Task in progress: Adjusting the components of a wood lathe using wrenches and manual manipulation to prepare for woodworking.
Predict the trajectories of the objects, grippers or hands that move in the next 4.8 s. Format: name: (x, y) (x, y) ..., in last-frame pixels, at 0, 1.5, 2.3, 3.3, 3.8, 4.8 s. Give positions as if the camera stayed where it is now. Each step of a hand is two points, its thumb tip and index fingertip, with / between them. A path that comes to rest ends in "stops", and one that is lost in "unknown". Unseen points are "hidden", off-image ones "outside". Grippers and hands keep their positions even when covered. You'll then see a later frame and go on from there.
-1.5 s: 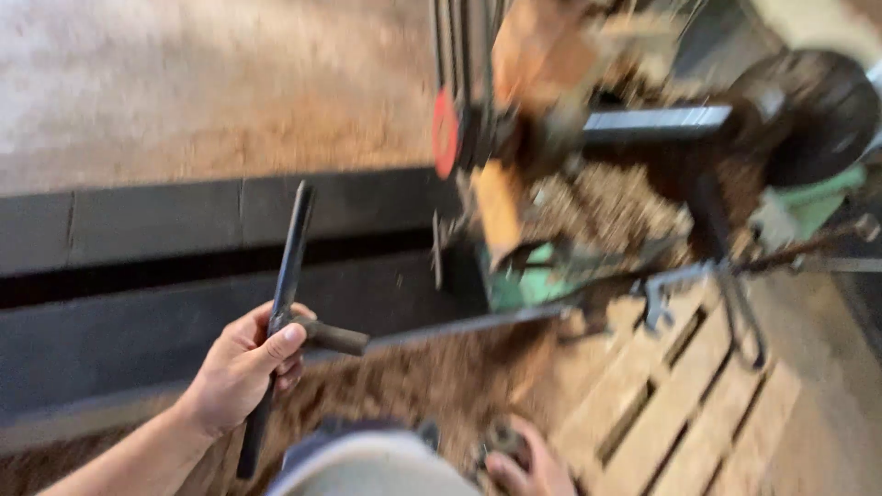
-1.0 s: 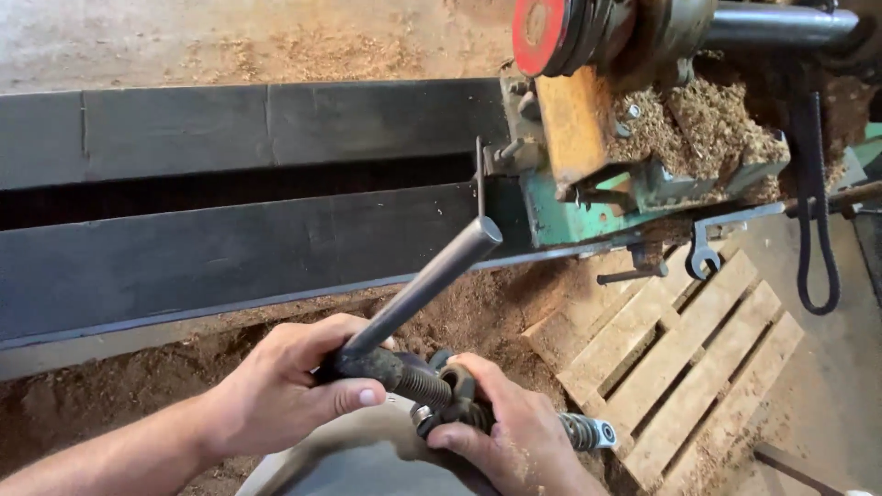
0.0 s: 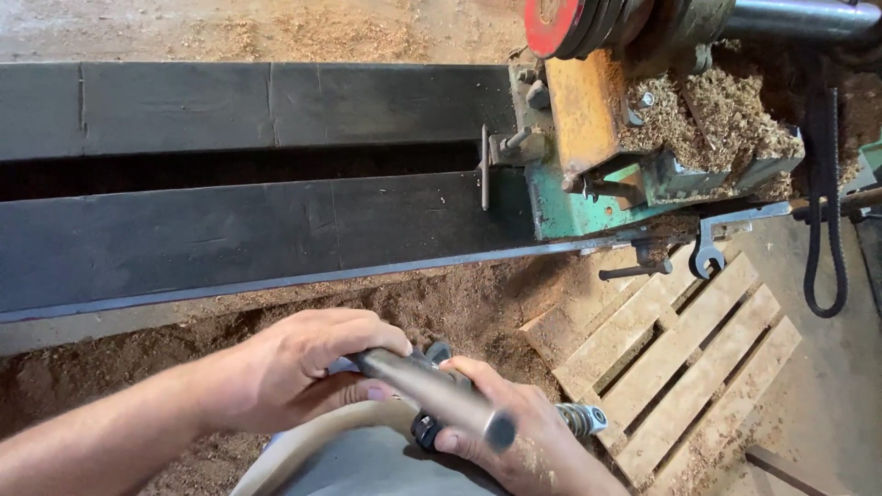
T-shaped steel bar with threaded stem: (386, 366) (362, 374) (388, 376) (360, 338) (373, 352) (332, 368)
coil-spring shock absorber with metal bracket: (507, 416) (452, 440) (450, 452) (424, 422) (414, 441) (463, 473)
left hand: (381, 385)/(406, 355) (346, 384)/(412, 378) (358, 369)/(407, 360) (327, 370)/(369, 295) (355, 334)/(367, 334) (326, 419)/(357, 352)
right hand: (427, 440)/(431, 365) (456, 462)/(419, 401) (450, 456)/(411, 364) (405, 432)/(420, 376) (366, 494)/(401, 392) outside/(400, 416)

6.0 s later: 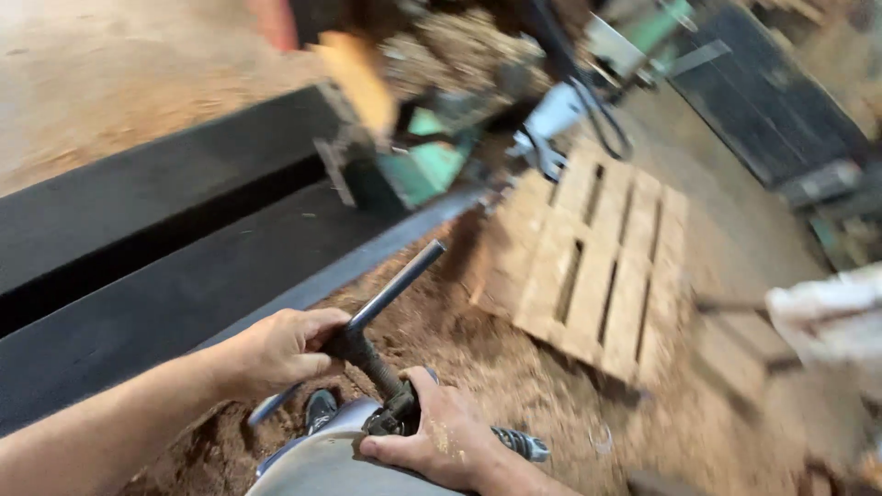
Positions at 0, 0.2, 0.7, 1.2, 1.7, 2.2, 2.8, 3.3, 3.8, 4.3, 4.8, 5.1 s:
T-shaped steel bar with threaded stem: (350, 340) (453, 346) (673, 356) (739, 265) (741, 213) (790, 187) (842, 67) (854, 39) (837, 56) (828, 69) (819, 87) (806, 98)
coil-spring shock absorber with metal bracket: (452, 426) (531, 441) (731, 455) (726, 332) (766, 257) (807, 190) (863, 100) (878, 27) (877, 26) (869, 31) (868, 44) (851, 64)
left hand: (344, 365)/(359, 349) (446, 352)/(463, 337) (659, 359)/(681, 352) (742, 280)/(744, 261) (747, 227)/(738, 210) (784, 169)/(777, 182) (845, 63)/(844, 75) (870, 48)/(824, 19) (839, 60)/(843, 59) (830, 53)/(813, 71) (844, 78)/(776, 68) (836, 81)/(760, 90)
right hand: (365, 447)/(396, 395) (457, 444)/(475, 393) (681, 434)/(667, 400) (719, 326)/(716, 321) (769, 252)/(754, 249) (835, 199)/(820, 200) (847, 110)/(809, 107) outside/(838, 57) outside/(845, 59) outside/(832, 64) outside/(823, 79) outside/(812, 80)

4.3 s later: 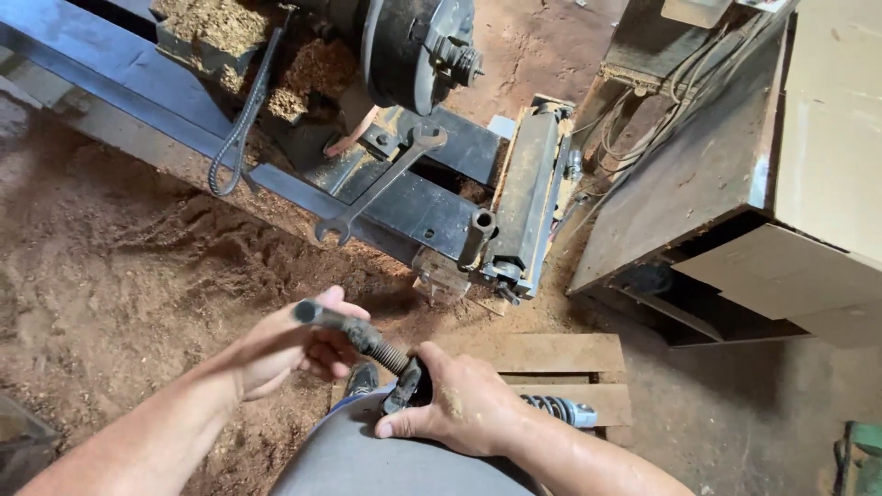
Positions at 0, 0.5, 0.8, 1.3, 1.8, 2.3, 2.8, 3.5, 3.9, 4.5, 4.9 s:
T-shaped steel bar with threaded stem: (353, 331) (306, 318) (295, 315) (288, 316) (281, 331) (290, 320) (306, 303) (302, 301) (314, 297) (304, 321) (312, 327)
coil-spring shock absorber with metal bracket: (485, 400) (433, 387) (384, 371) (377, 374) (403, 389) (421, 382) (423, 373) (436, 364) (427, 374) (393, 378) (417, 392)
left hand: (340, 297)/(368, 329) (322, 342)/(333, 266) (311, 330)/(312, 269) (301, 333)/(306, 281) (285, 342)/(278, 316) (275, 302)/(299, 336) (286, 304)/(311, 298) (303, 311)/(335, 257) (304, 319)/(309, 249) (318, 346)/(322, 332) (291, 332)/(307, 330)
right hand: (374, 429)/(413, 369) (321, 409)/(367, 353) (339, 407)/(354, 332) (327, 400)/(357, 337) (311, 428)/(356, 362) (326, 410)/(373, 363) (329, 393)/(372, 345) (337, 385)/(378, 333) (334, 380)/(381, 346) (339, 409)/(369, 365) (324, 413)/(384, 379)

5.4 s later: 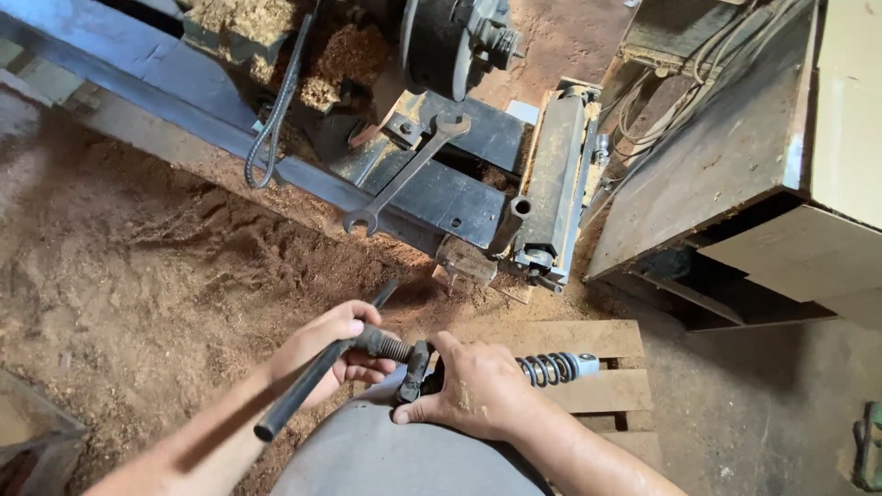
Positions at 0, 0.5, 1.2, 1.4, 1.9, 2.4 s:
T-shaped steel bar with threaded stem: (353, 338) (355, 343) (381, 298) (387, 292) (413, 287) (366, 278)
coil-spring shock absorber with metal bracket: (499, 372) (518, 368) (466, 344) (458, 337) (455, 325) (439, 324)
left hand: (365, 327)/(377, 325) (356, 339)/(366, 325) (357, 314)/(434, 265) (382, 303)/(408, 251) (337, 289)/(377, 287) (360, 308)/(387, 297)
right hand: (392, 420)/(435, 354) (404, 403)/(445, 367) (414, 369)/(447, 337) (423, 359)/(435, 319) (420, 343)/(451, 312) (411, 349)/(443, 329)

